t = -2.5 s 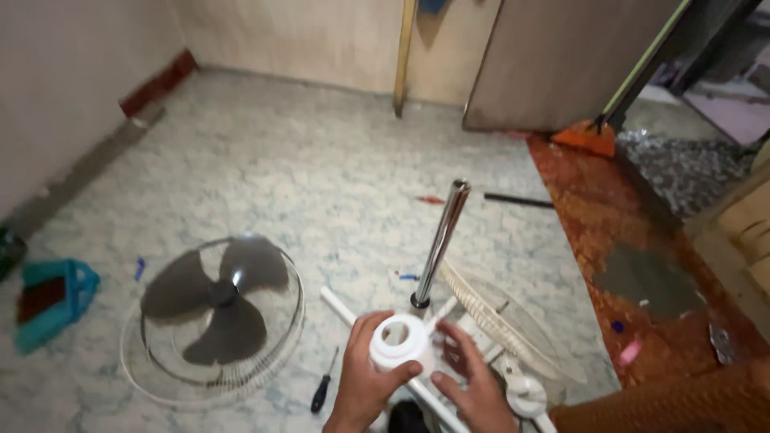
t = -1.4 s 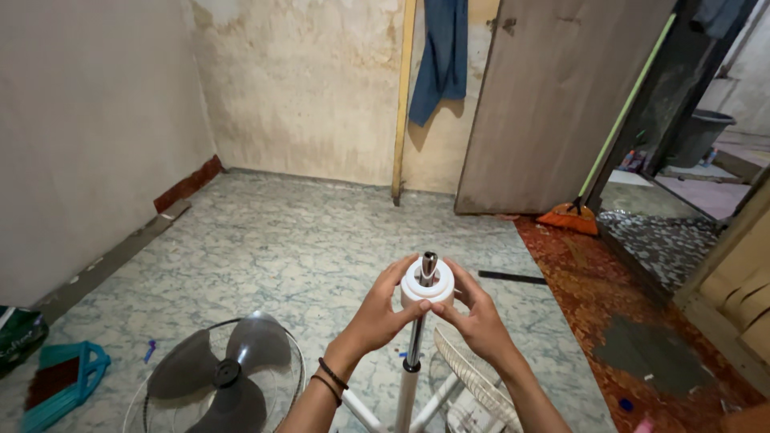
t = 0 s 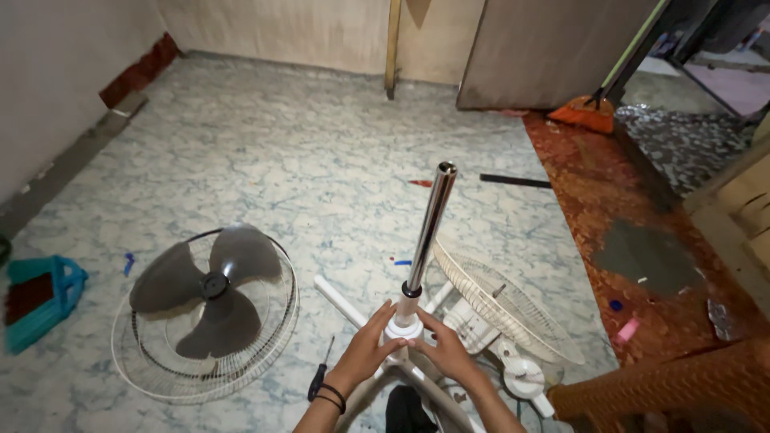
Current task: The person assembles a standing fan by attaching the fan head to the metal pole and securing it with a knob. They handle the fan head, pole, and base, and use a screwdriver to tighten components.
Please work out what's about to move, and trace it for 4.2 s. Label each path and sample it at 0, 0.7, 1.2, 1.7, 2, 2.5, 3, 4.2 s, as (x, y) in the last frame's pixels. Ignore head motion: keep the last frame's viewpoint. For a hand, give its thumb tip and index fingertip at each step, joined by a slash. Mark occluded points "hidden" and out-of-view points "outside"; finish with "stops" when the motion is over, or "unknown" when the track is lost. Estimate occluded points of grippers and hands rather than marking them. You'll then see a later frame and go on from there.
white plastic collar: (404, 327) (395, 348) (394, 351) (391, 361) stops
left hand: (406, 344)/(395, 306) (394, 361)/(387, 326) (379, 363)/(384, 332) (382, 388)/(375, 351) (383, 411)/(372, 368) (359, 417)/(347, 394) (368, 387)/(366, 375) (409, 370)/(404, 345)
right hand: (409, 343)/(417, 306) (401, 366)/(409, 337) (399, 367)/(409, 343) (402, 389)/(410, 354) (408, 400)/(416, 367) (403, 406)/(409, 384) (383, 407)/(387, 387) (446, 354)/(446, 335)

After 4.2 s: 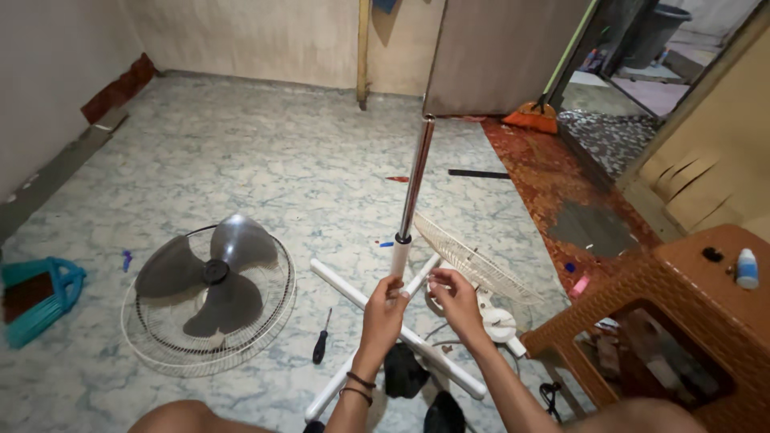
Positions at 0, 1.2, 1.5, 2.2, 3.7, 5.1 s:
fan stand with chrome pole and white cross base: (403, 239) (406, 233) (402, 245) (405, 246) (386, 242) (337, 227)
left hand: (405, 294)/(400, 279) (402, 212)/(413, 212) (395, 203)/(412, 231) (413, 213)/(415, 221) (386, 208)/(396, 224) (331, 195)/(343, 204)
right hand: (433, 285)/(432, 273) (419, 246)/(416, 236) (408, 258)/(400, 243) (400, 264)/(400, 247) (384, 255)/(386, 236) (352, 259)/(349, 230)

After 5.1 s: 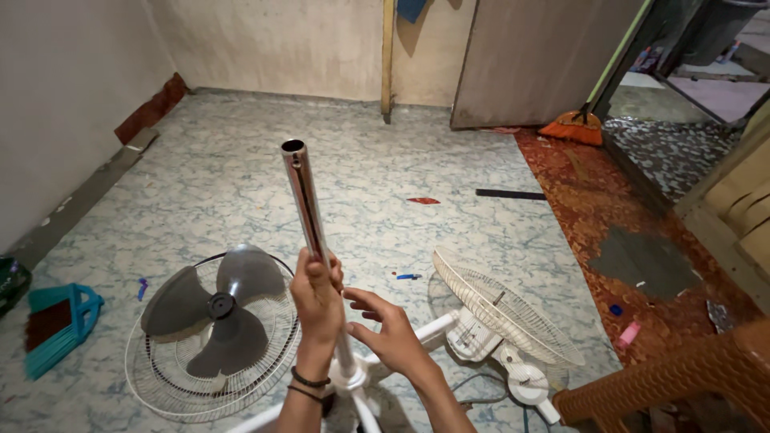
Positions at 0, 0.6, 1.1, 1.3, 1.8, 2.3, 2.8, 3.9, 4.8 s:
fan stand with chrome pole and white cross base: (328, 292) (350, 298) (399, 312) (415, 319) (427, 322) (432, 307) (422, 297) (416, 298) (414, 294)
left hand: (312, 264)/(334, 267) (322, 264)/(351, 264) (394, 275)/(410, 283) (415, 282)/(425, 292) (424, 283)/(441, 291) (428, 271)/(445, 283) (421, 265)/(435, 284) (409, 265)/(426, 280) (410, 274)/(420, 263)
right hand: (348, 328)/(346, 289) (357, 337)/(353, 309) (400, 346)/(395, 324) (413, 352)/(407, 328) (426, 355)/(421, 333) (427, 339)/(426, 317) (413, 329)/(417, 309) (419, 330)/(426, 307) (428, 334)/(430, 315)

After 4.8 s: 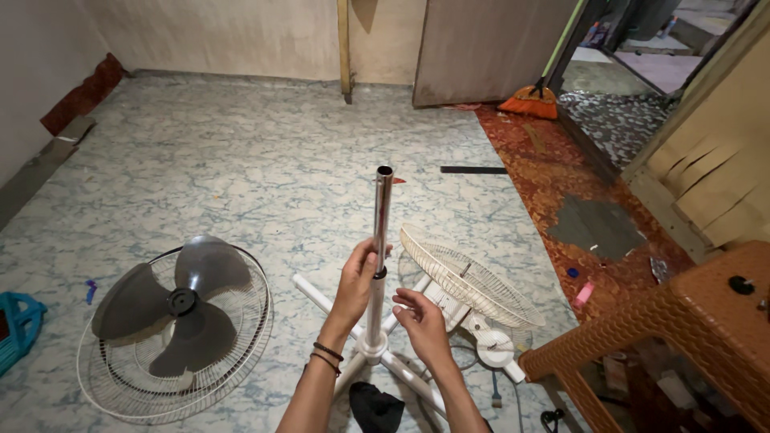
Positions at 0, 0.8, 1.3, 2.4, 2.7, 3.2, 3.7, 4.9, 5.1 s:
small black knob: (740, 285) (740, 285) hidden (483, 265) (432, 272) (391, 295) stops
left hand: (374, 253)/(384, 242) (553, 296)/(539, 302) (634, 302)/(626, 304) (463, 261)/(466, 256) (330, 259)/(334, 247) (364, 290)/(373, 266) (368, 294)/(378, 269) stops
right hand: (395, 311)/(397, 292) (560, 267)/(550, 282) (717, 268)/(721, 257) (468, 274)/(474, 258) (417, 274)/(425, 263) (380, 299)/(392, 285) (379, 295)/(394, 285) (375, 290)/(389, 290) (377, 291)/(388, 290)

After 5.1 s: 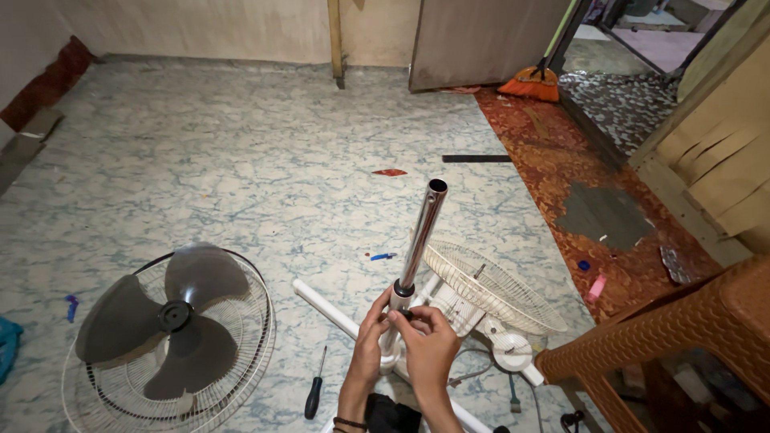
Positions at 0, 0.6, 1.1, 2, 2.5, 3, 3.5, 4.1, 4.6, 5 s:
left hand: (386, 322)/(393, 289) (399, 318)/(389, 288) (398, 319)/(396, 309) (395, 319)/(391, 315) (395, 318)/(392, 308) (395, 320)/(393, 311) (377, 319)/(377, 310) (374, 316)/(377, 308) (394, 319)/(383, 293) (394, 320)/(385, 295)
right hand: (395, 314)/(407, 312) (406, 313)/(408, 313) (418, 309)/(407, 311) (416, 311)/(399, 317) (414, 309)/(396, 317) (415, 307)/(395, 315) (417, 308)/(396, 318) (414, 312)/(405, 320) (403, 315)/(407, 319) (402, 311)/(398, 320)

